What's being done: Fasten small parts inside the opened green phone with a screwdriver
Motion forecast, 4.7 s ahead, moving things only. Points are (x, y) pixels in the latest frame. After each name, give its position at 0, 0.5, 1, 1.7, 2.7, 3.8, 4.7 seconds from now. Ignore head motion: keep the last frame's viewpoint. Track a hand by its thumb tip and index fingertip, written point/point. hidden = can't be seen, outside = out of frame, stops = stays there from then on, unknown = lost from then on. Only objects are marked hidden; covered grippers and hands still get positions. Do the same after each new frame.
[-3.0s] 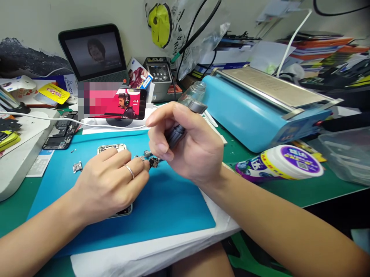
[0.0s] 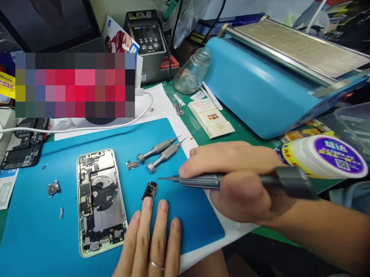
gray precision screwdriver: (231, 182) (199, 180) (214, 164) (217, 160) hidden (129, 249) (140, 186)
small flat metal bracket: (132, 165) (132, 165) (132, 165) (132, 165) hidden (90, 236) (113, 174)

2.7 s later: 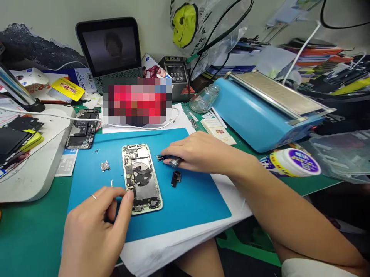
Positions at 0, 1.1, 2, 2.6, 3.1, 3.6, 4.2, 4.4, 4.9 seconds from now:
gray precision screwdriver: hidden (178, 197) (179, 164) (177, 159) (181, 179) (173, 227) (173, 229) (172, 229) (171, 224)
small flat metal bracket: hidden (143, 194) (155, 157) (159, 159) (161, 163) stops
left hand: (130, 194)/(126, 202) (133, 201)/(133, 190) (126, 196)/(126, 176) (134, 197)/(126, 172) (125, 205)/(127, 169) (143, 208)/(129, 168) (144, 207)/(133, 171) (142, 207)/(134, 172) (142, 207)/(135, 174)

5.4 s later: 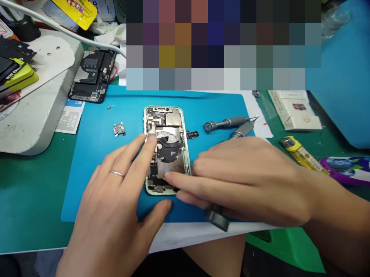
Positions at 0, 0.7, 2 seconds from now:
gray precision screwdriver: (219, 211) (229, 178) (236, 197)
right hand: (188, 195)/(170, 182) (200, 161)/(193, 162) (218, 174)/(169, 170)

